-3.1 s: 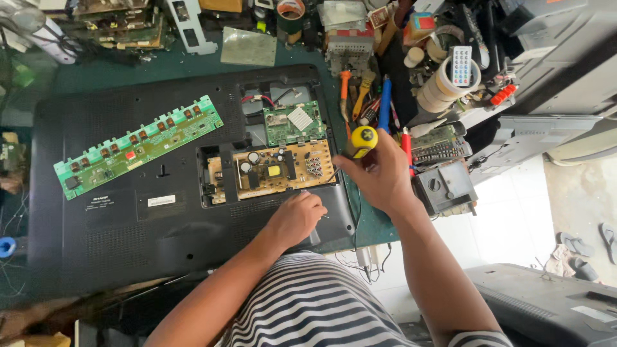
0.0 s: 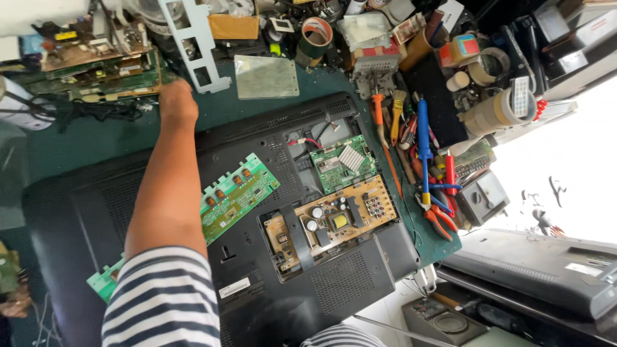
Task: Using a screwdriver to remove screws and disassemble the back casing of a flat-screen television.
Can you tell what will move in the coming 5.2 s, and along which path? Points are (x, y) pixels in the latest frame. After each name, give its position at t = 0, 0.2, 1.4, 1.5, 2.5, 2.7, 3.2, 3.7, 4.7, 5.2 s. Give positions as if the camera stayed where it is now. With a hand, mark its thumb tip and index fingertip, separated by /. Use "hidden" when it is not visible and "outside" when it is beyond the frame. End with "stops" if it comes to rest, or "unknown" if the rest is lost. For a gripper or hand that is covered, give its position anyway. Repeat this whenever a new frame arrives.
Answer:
yellow and black screwdriver: hidden (498, 333) (499, 299) (500, 301) (491, 248) (456, 186) (417, 171) (393, 170) (395, 164) (393, 157)
left hand: (188, 97)/(185, 94) (177, 89)/(176, 78) (320, 318)/(319, 313) (319, 317)/(318, 312) (302, 308)/(280, 293) (293, 303)/(277, 294) (290, 302)/(281, 294) (287, 301)/(280, 295) (286, 303)/(277, 298) (286, 306)/(279, 298)

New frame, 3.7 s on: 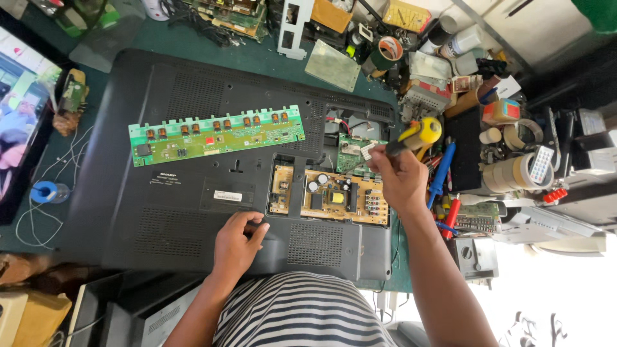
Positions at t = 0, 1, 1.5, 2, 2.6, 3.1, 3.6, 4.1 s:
yellow and black screwdriver: (403, 144) (406, 140) (407, 131) (405, 127) (409, 131) (402, 130) (480, 218) (417, 255)
right hand: (371, 155)/(375, 150) (376, 151)/(380, 152) (383, 144)/(401, 136) (390, 139)/(401, 127) (388, 143)/(399, 135) (383, 141)/(397, 139) (523, 233)/(497, 214) (411, 266)/(418, 250)

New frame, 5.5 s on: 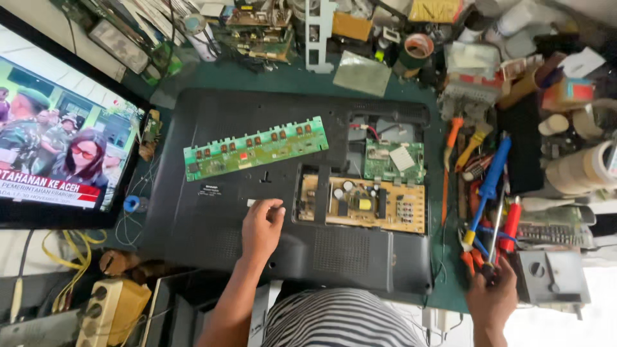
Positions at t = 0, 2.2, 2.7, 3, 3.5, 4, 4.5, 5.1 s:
yellow and black screwdriver: (491, 260) hidden (384, 291) (415, 306) (546, 316) (548, 309) (523, 225) (495, 201)
left hand: (283, 211)/(281, 201) (311, 85)/(317, 87) (310, 199)/(313, 203) (320, 223)/(323, 224) (369, 252)/(371, 250) (393, 230)/(386, 220) (362, 151)/(371, 146) (362, 158)/(367, 148)

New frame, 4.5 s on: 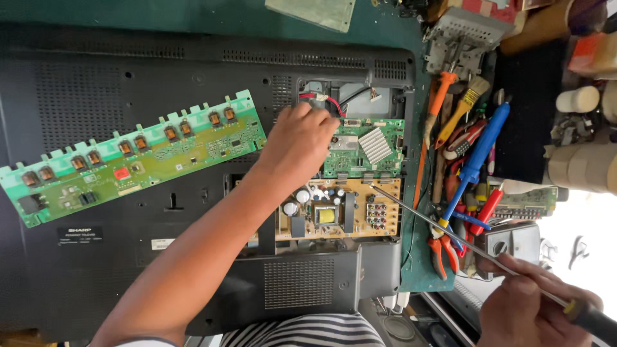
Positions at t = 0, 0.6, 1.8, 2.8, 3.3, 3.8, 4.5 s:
yellow and black screwdriver: (540, 289) (511, 256) (560, 266) (568, 276) (572, 279) (560, 258) (563, 194)
left hand: (318, 136)/(331, 126) (318, 139)/(325, 125) (358, 145)/(370, 116) (388, 119)/(369, 128) (391, 122)/(370, 125) (319, 139)/(337, 113) (317, 157)/(325, 122)
right hand: (524, 276)/(538, 279) (480, 239)/(499, 241) (528, 248)/(545, 249) (538, 257)/(556, 259) (550, 262)/(558, 262) (533, 238)/(543, 240) (535, 177)/(548, 181)

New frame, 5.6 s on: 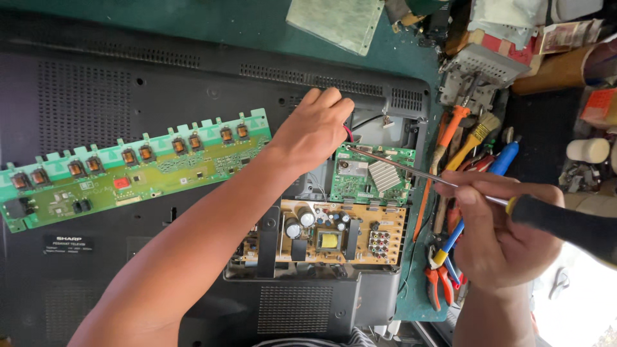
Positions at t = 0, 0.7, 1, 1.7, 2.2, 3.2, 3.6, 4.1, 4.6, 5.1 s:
yellow and black screwdriver: (511, 204) (471, 153) (470, 137) (473, 140) (486, 139) (489, 128) (477, 133) (494, 146) (479, 160) (489, 167)
left hand: (333, 123)/(323, 140) (330, 122)/(334, 133) (337, 124)/(339, 125) (342, 117)/(340, 124) (341, 120)/(342, 124) (331, 119)/(330, 133) (334, 124)/(331, 132) (334, 124)/(337, 127) (336, 123)/(332, 130) (341, 125)/(339, 128)
right hand: (466, 188)/(481, 186) (406, 145)/(420, 154) (403, 144)/(400, 145) (407, 138)/(422, 138) (431, 146)/(420, 140) (422, 143)/(432, 119) (402, 140)/(411, 140) (407, 156)/(438, 135) (433, 154)/(458, 146) (461, 171)/(467, 132)

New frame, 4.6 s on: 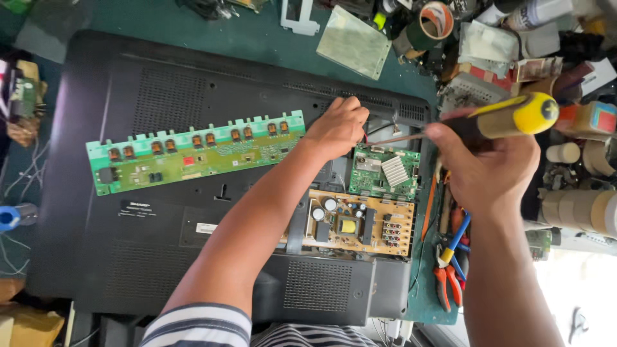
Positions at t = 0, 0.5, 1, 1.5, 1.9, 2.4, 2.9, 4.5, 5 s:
yellow and black screwdriver: (463, 127) (473, 129) (469, 126) (470, 126) (558, 255) (463, 334) (454, 260) (447, 276) (447, 276)
long green circuit board: (198, 153) (198, 153) (198, 153) (198, 153) (198, 153) (198, 153) (198, 153) (303, 32) (279, 22)
left hand: (351, 132)/(349, 137) (356, 135)/(354, 137) (358, 146)/(353, 141) (370, 141)/(351, 137) (363, 139)/(362, 134) (299, 268)/(302, 255) (296, 323)/(292, 292) (283, 73)/(291, 13) (276, 26)/outside
right hand: (430, 123)/(448, 121) (450, 131)/(453, 106) (440, 131)/(466, 121) (447, 126)/(468, 114) (554, 273)/(568, 240) (449, 338)/(463, 318) (436, 264)/(448, 248) unknown

